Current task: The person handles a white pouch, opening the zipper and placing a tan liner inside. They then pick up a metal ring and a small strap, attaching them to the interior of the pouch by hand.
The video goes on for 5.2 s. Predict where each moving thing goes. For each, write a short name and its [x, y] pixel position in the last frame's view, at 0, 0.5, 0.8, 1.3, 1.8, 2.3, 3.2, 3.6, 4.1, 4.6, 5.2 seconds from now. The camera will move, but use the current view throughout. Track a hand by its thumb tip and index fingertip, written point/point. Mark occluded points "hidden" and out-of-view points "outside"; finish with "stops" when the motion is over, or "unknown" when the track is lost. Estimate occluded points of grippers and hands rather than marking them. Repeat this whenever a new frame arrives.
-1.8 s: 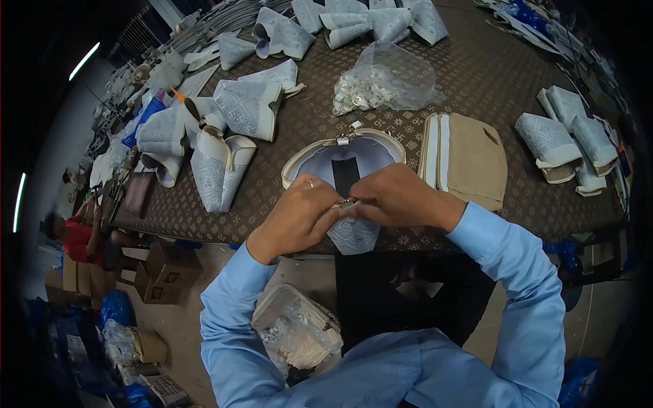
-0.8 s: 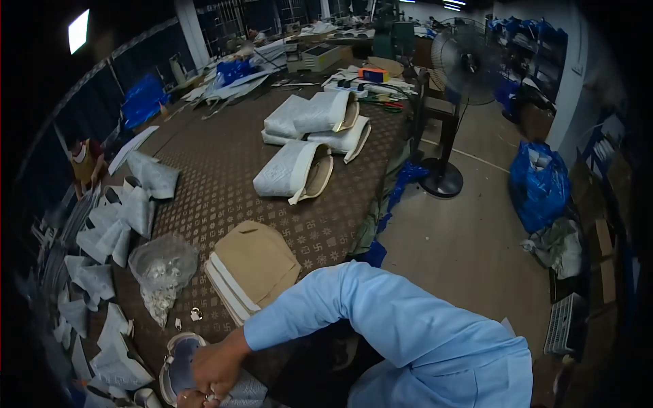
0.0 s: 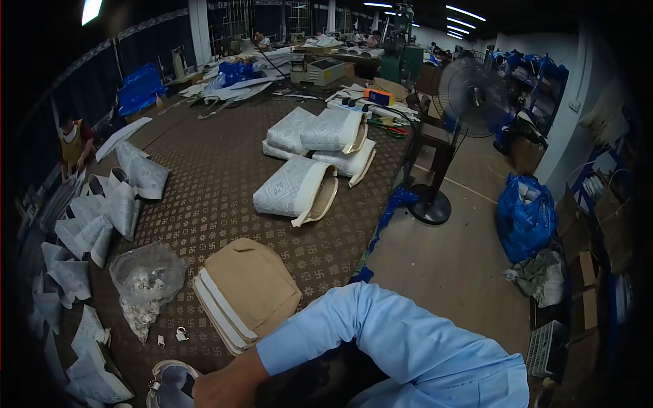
white patterned zipper pouch: [175, 386] [198, 400] [202, 398] [194, 386] [203, 392] [198, 399] [197, 392] [205, 387] [213, 398] [218, 385] [210, 400]
left hand: [218, 362]/[212, 362] [208, 382]/[201, 382] outside outside [188, 375]/[181, 373] [185, 394]/[178, 391] outside outside outside/[159, 405] [225, 398]/[196, 381] [263, 337]/[225, 329]
right hand: outside outside outside/[225, 406] [227, 407]/[212, 401] outside/[221, 404] outside/[214, 406] outside/[227, 404] outside/[222, 401] [234, 388]/[221, 384] [265, 339]/[246, 327] [237, 321]/[230, 306]

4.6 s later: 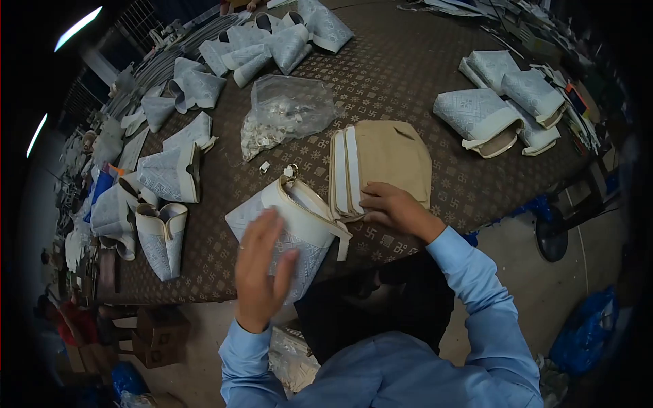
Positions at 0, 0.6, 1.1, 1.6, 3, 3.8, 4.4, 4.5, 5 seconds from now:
white patterned zipper pouch: [289, 235] [269, 243] [269, 243] [269, 243] [269, 243] [269, 243] [269, 243] [272, 248] [259, 234]
tan fabric liner: [389, 165] [392, 163] [421, 149] [447, 114] [430, 226] [400, 235] [409, 231] [406, 215] [400, 205]
left hand: [294, 249]/[281, 216] [368, 220]/[341, 189] [393, 197]/[378, 176] [401, 175]/[380, 148] [399, 241]/[408, 219] [371, 271]/[364, 225] [354, 243]/[352, 210] [327, 240]/[335, 203] [241, 280]/[234, 267]
right hand: [369, 223]/[362, 201] [356, 190]/[359, 174] [446, 151]/[442, 144] [536, 148]/[531, 120] [509, 221]/[515, 175] [453, 231]/[443, 214] [464, 224]/[455, 210] [455, 221]/[446, 209] [440, 209]/[430, 203]

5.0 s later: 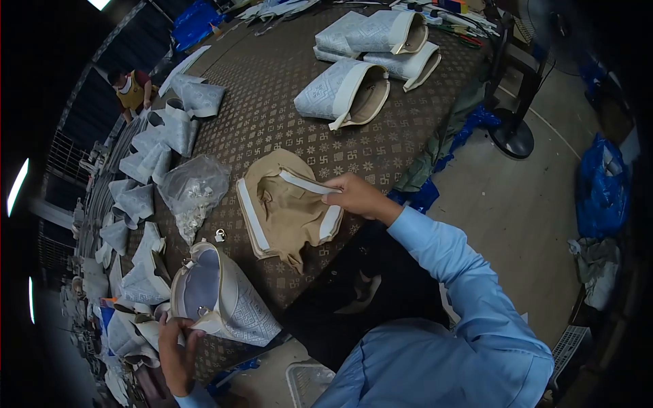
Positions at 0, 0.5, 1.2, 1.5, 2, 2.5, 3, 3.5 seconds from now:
white patterned zipper pouch: [221, 296] [225, 286] [213, 282] [218, 285] [241, 279] [250, 288] [252, 290] [239, 287]
tan fabric liner: [298, 216] [282, 217] [289, 201] [289, 203] [209, 231] [196, 267] [197, 275] [203, 284]
left hand: [198, 333]/[188, 325] [208, 330]/[202, 325] [195, 313]/[203, 314] [189, 312]/[180, 305] [190, 313]/[176, 300] [195, 319]/[187, 306] [207, 315]/[195, 310] [202, 322]/[197, 315]
right hand: [325, 200]/[317, 200] [308, 196]/[291, 188] [320, 192]/[306, 186] [326, 184]/[314, 182] [236, 201]/[218, 200] [189, 229]/[193, 236] [190, 241]/[197, 245] [211, 283]/[223, 273]

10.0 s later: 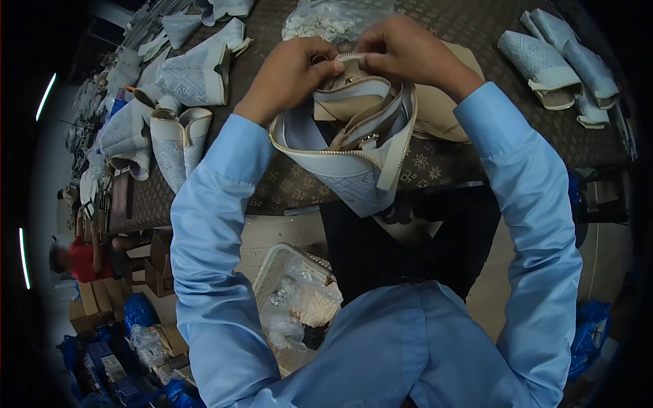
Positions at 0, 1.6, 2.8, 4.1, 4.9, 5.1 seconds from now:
white patterned zipper pouch: [347, 143] [320, 158] [307, 153] [305, 145] stops
tan fabric liner: [355, 105] [317, 118] [292, 108] [295, 113] stops
left hand: [341, 69]/[334, 65] [281, 90]/[270, 93] [258, 100]/[249, 106] [262, 92]/[250, 100] [248, 97]/[243, 105] [248, 96]/[245, 103]

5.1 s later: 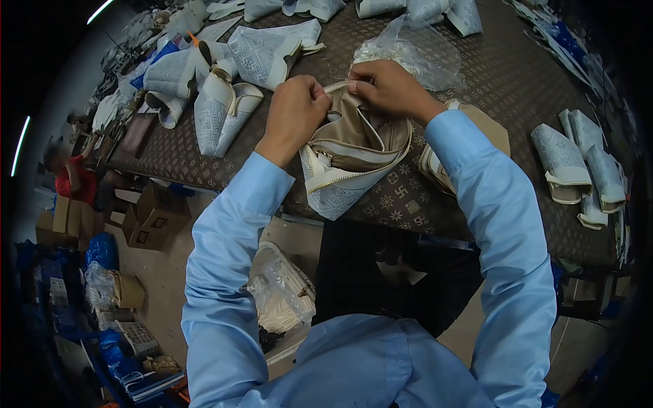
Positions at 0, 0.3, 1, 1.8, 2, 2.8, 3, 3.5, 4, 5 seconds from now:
white patterned zipper pouch: [352, 158] [350, 158] [364, 163] [392, 346] [400, 338] [406, 320] [399, 318] [398, 314] [394, 319] [399, 315]
tan fabric liner: [357, 133] [353, 133] [353, 139] [409, 302] [415, 298] [422, 279] [409, 275] [406, 264] [421, 278] [416, 275]
left hand: [325, 98]/[317, 102] [322, 97]/[315, 102] [340, 110]/[334, 81] [393, 343]/[392, 331] [398, 341]/[394, 332] [406, 324]/[401, 309] [404, 316]/[399, 303] [409, 312]/[407, 297] [401, 315]/[404, 299] [403, 320]/[405, 313]
right hand: [350, 86]/[357, 83] [346, 88]/[353, 86] [397, 108]/[368, 71] [404, 352]/[407, 331] [405, 344]/[410, 330] [418, 323]/[422, 304] [414, 308]/[420, 293] [421, 308]/[417, 283] [403, 327]/[411, 311] [411, 325]/[417, 313]

